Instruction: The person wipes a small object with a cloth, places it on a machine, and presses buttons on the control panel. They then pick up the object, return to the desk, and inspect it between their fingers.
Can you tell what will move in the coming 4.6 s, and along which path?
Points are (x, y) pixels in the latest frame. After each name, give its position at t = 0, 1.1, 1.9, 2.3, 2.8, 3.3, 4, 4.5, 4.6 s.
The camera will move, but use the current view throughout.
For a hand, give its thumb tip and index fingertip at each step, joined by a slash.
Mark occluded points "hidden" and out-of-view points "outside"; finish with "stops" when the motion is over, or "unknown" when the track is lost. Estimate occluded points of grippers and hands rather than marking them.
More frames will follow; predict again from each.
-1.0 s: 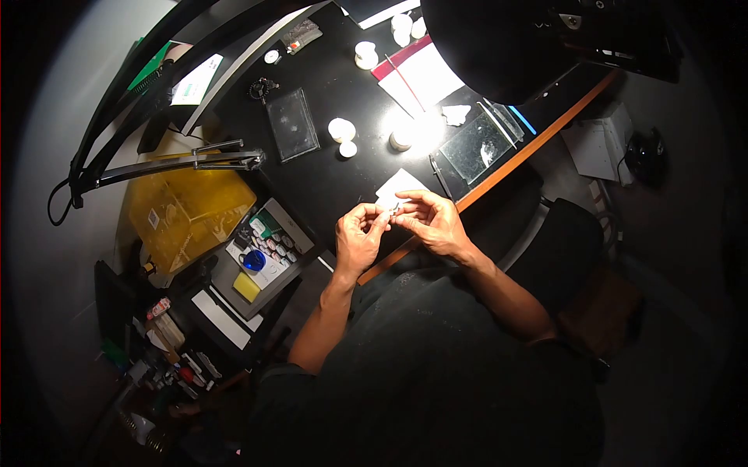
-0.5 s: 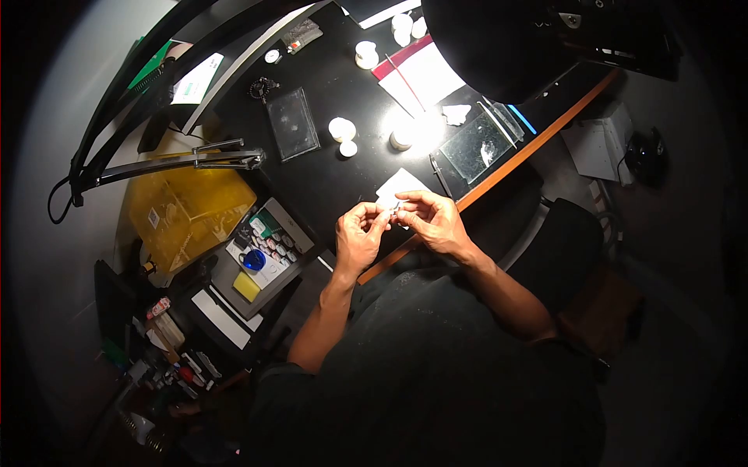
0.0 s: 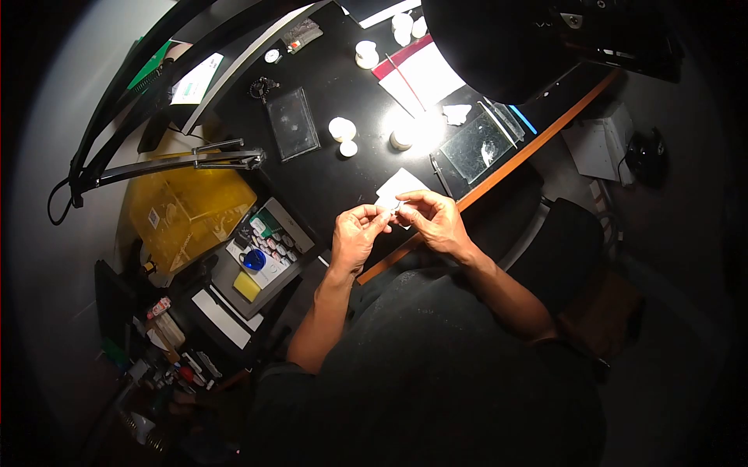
small shiny metal piece: (394, 209) (403, 213) (409, 217) (410, 216) (410, 216) (410, 217) (412, 220) (400, 208) (398, 207)
right hand: (404, 210)/(397, 197) (412, 212)/(406, 192) (413, 221)/(410, 188) (413, 219)/(414, 185) (414, 218)/(414, 185) (414, 221)/(413, 192) (410, 232)/(407, 202) (408, 217)/(407, 202) (408, 215)/(407, 199)

